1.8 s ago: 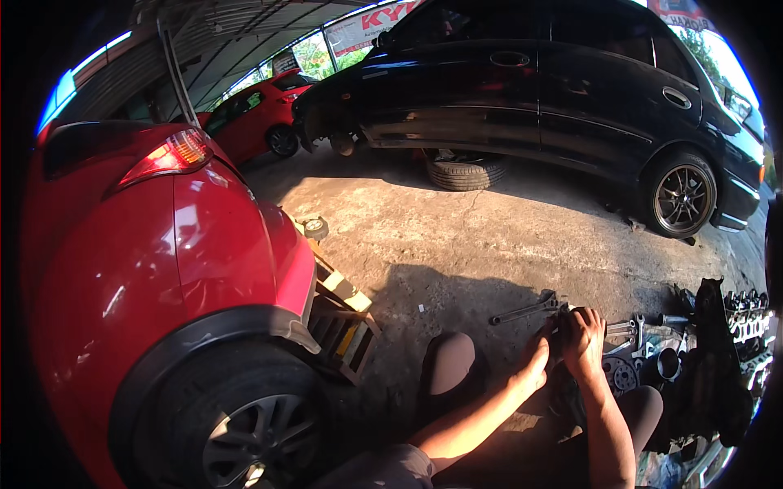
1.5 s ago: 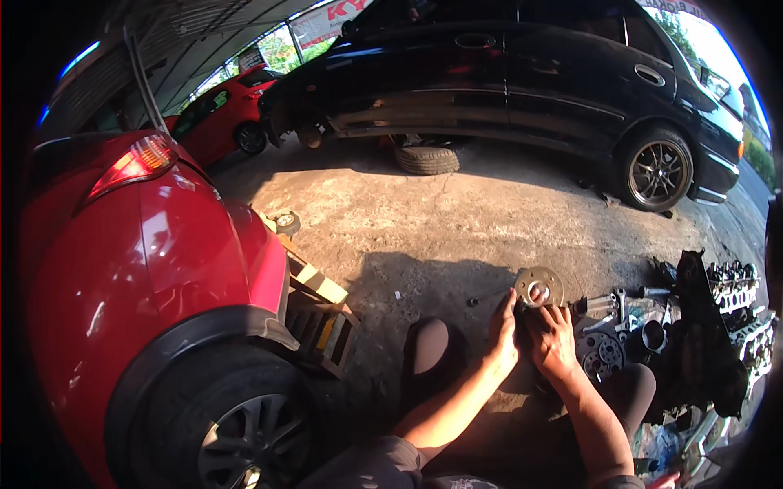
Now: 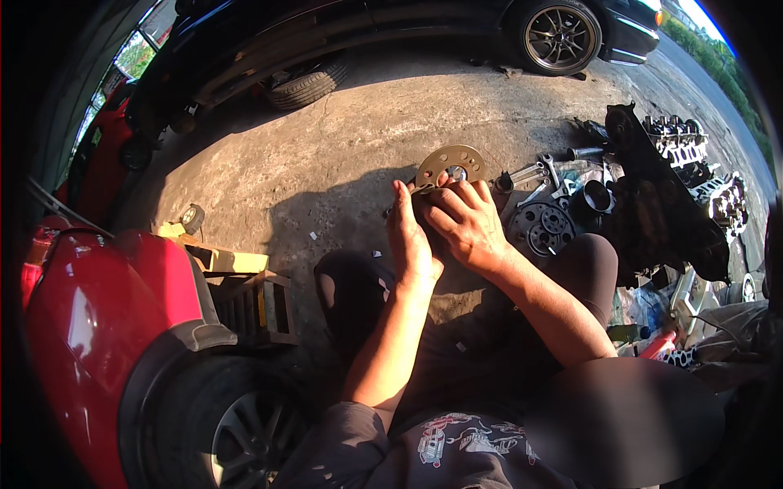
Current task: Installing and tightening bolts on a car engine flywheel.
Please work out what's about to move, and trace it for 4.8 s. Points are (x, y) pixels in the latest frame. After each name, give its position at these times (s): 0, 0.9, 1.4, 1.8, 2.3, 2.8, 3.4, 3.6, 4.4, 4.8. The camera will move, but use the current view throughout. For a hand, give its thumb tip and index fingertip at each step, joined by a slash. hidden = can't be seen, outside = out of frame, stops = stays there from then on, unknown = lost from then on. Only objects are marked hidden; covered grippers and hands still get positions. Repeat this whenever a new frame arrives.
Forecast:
small steel spacer ring with bolt holes: (450, 174) (448, 170) (431, 170) (434, 172) (435, 168) (438, 168) (443, 169) (445, 168) (468, 190) (456, 171)
small dark piece of sandpaper: (427, 192) (433, 178) (442, 190) (428, 195) (430, 191) (434, 192) (468, 157) (466, 157) (499, 169) (488, 156)
left hand: (393, 184)/(429, 174) (411, 185)/(428, 172) (410, 183)/(412, 173) (405, 183)/(421, 171) (408, 180)/(419, 168) (413, 178)/(419, 169) (416, 179)/(422, 166) (418, 180)/(423, 167) (436, 181)/(433, 172) (444, 190)/(459, 178)
right hand: (436, 227)/(432, 210) (446, 209)/(441, 194) (448, 214)/(447, 201) (446, 216)/(434, 196) (455, 199)/(455, 190) (457, 198)/(462, 194) (472, 183)/(470, 171) (469, 184)/(466, 173) (492, 176)/(494, 177) (489, 166)/(485, 162)

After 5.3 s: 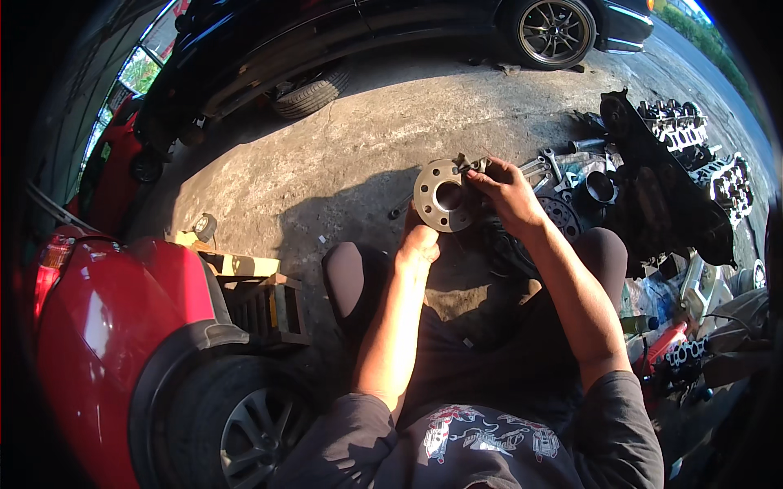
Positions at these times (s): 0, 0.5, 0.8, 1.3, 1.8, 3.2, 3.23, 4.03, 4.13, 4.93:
small steel spacer ring with bolt holes: (449, 196) (472, 173) (465, 179) (475, 203) (469, 199) (450, 190) (449, 191) (527, 184) (520, 191) (519, 237)
small dark piece of sandpaper: (472, 164) (500, 147) (493, 166) (476, 160) (475, 166) (462, 193) (456, 200) (572, 155) hidden hidden
left hand: (446, 200)/(446, 180) (409, 178)/(423, 179) (480, 213)/(470, 174) (450, 191)/(460, 185) (439, 191)/(458, 185) (415, 184)/(433, 176) (414, 185)/(435, 177) (497, 165)/(509, 163) (492, 176)/(502, 174) (505, 230)/(506, 232)
right hand: (470, 173)/(467, 175) (490, 156)/(494, 163) (485, 174)/(489, 176) (474, 169)/(476, 164) (478, 189)/(470, 168) (473, 203)/(472, 190) (467, 216)/(465, 203) (572, 152)/(574, 143) (587, 172)/(586, 165) (555, 234)/(555, 228)

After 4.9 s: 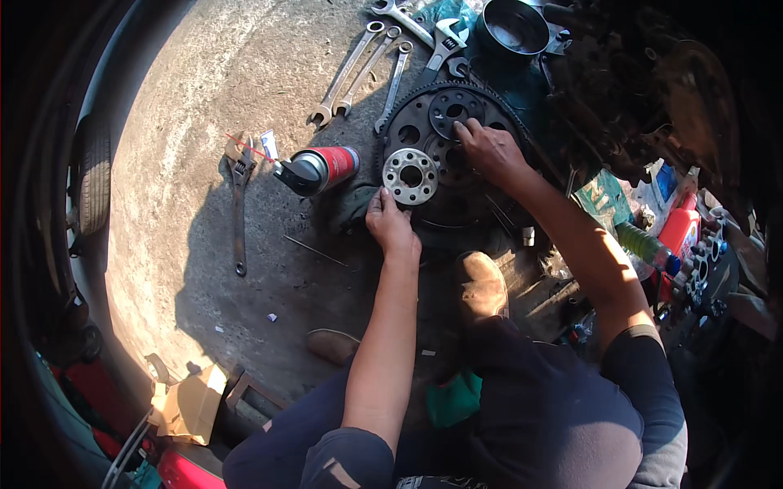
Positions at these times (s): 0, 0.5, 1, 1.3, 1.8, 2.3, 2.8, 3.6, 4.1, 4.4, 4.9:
wider gray steel spacer disc with bolt holes: (455, 112) (455, 112) (460, 169) (440, 209) (421, 227) (424, 233) (436, 242) (432, 235) (426, 257) (433, 245) (451, 240)
left hand: (382, 188)/(386, 182) (386, 186)/(387, 180) (404, 181)/(425, 169) (403, 213)/(421, 194) (390, 233)/(405, 214) (393, 239)/(407, 221) (421, 245)/(432, 226) (423, 242)/(431, 224) (425, 249)/(438, 236) (423, 247)/(439, 238) (400, 245)/(431, 238)
right hand: (469, 142)/(465, 130) (470, 149)/(468, 139) (498, 159)/(487, 161) (478, 192)/(463, 196) (457, 247)/(446, 232) (460, 242)/(449, 226) (451, 230)/(446, 211) (446, 234)/(442, 219) (443, 245)/(434, 233) (449, 233)/(444, 218) (439, 279)/(425, 262)

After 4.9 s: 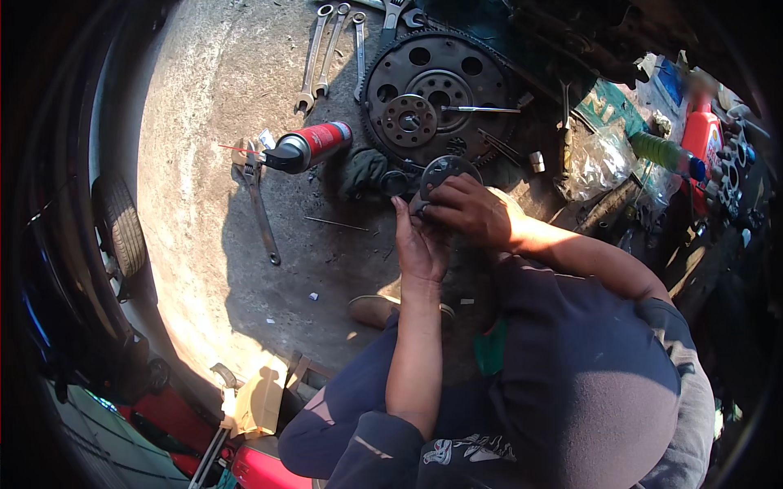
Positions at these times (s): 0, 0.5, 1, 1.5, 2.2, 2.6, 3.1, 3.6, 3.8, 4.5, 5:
wider gray steel spacer disc with bolt holes: (449, 180) (428, 177) (424, 180) (389, 142) (83, 361) (155, 423) (179, 443) (188, 472) (195, 478) (222, 481) outside
small dark piece of sandpaper: hidden hidden hidden hidden hidden hidden hidden (221, 461) (219, 461) outside outside
left hand: (401, 196)/(431, 183) (399, 195)/(425, 181) (394, 195)/(412, 180) (369, 183)/(387, 160) (138, 384)/(121, 348) (184, 433)/(161, 402) (201, 448)/(179, 426) (209, 484)/(178, 449) (211, 487)/(185, 457) outside/(166, 456) outside
right hand: (448, 222)/(430, 207) (438, 210)/(424, 193) (442, 216)/(434, 204) (411, 204)/(399, 191) (182, 461)/(158, 471) (227, 439)/(210, 443) (243, 468)/(227, 467) (242, 463)/(220, 471) (237, 463)/(216, 473) (310, 488)/outside outside

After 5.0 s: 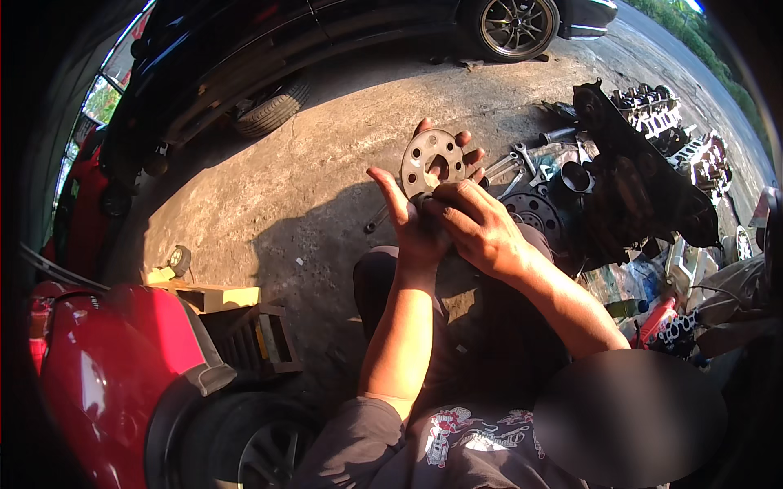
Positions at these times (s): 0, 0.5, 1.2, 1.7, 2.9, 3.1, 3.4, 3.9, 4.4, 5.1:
small steel spacer ring with bolt holes: (513, 226) (513, 226) (513, 226) (513, 226) (509, 230) (510, 231) (509, 230) (512, 222) (512, 269) (511, 276)
wider gray steel spacer disc with bolt holes: (433, 165) (441, 164) (446, 173) (520, 141) (510, 230) (511, 231) (511, 230) (514, 221) (513, 270) (511, 275)
small dark piece of sandpaper: (425, 202) (418, 189) (435, 142) (525, 145) hidden hidden hidden hidden hidden hidden
thin metal-handled brush: (545, 245) (545, 245) (545, 245) (545, 245) (538, 249) (537, 249) (536, 249) (540, 257) (536, 265) (530, 279)
left hand: (363, 169)/(425, 121) (371, 171)/(442, 128) (396, 150)/(438, 126) (495, 119)/(527, 123) (511, 250)/(515, 226) (510, 249)/(517, 225) (508, 248)/(517, 224) (520, 233)/(514, 215) (508, 265)/(509, 264) (501, 278)/(501, 268)
right hand: (448, 223)/(429, 203) (440, 216)/(422, 192) (450, 182)/(441, 168) (536, 158)/(530, 147) (548, 267)/(552, 259) (548, 264)/(550, 254) (550, 261)/(549, 256) (543, 257)/(545, 255) (518, 290)/(525, 274) (522, 285)/(526, 288)

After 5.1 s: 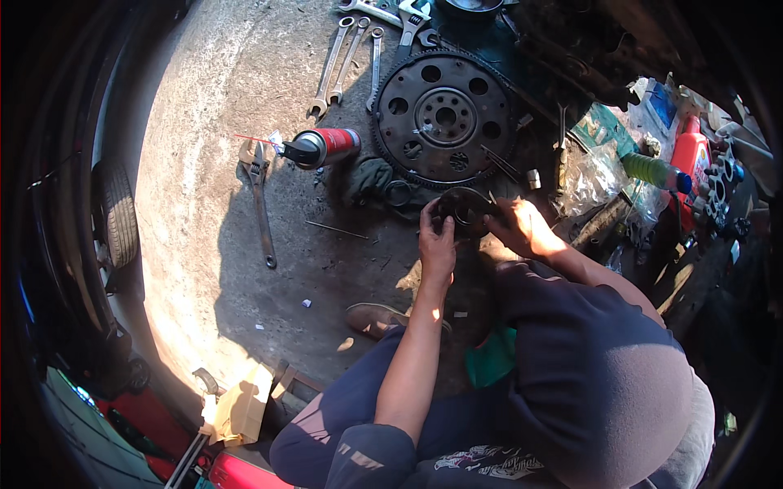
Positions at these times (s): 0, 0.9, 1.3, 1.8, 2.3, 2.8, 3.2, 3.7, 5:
small steel spacer ring with bolt holes: (462, 214) (472, 210) (463, 214) (477, 222) (576, 179) (585, 185) (592, 185) (592, 186) hidden
wider gray steel spacer disc with bolt holes: (462, 213) (473, 210) (465, 214) (480, 222) (577, 179) (585, 185) (592, 185) (592, 186) hidden
thin metal-handled brush: (493, 199) (493, 197) (493, 195) (504, 201) hidden hidden hidden (495, 154) hidden
large toothed flywheel: (444, 117) (444, 117) (444, 117) (444, 117) (444, 117) (444, 117) (448, 119) (446, 118) (492, 133)
left hand: (451, 217)/(442, 199) (454, 210)/(455, 191) (446, 217)/(442, 196) (455, 216)/(454, 195) (446, 209)/(446, 193) (411, 195)/(414, 187) (386, 155)/(372, 150) (383, 130)/(364, 139) (421, 141)/(409, 136)
right hand: (487, 221)/(494, 214) (503, 206)/(505, 216) (487, 218)/(495, 220) (495, 225)/(492, 227) (589, 193)/(584, 192) (593, 197)/(591, 200) (568, 184)/(568, 184) (500, 169)/(510, 166) (564, 171)/(575, 170)

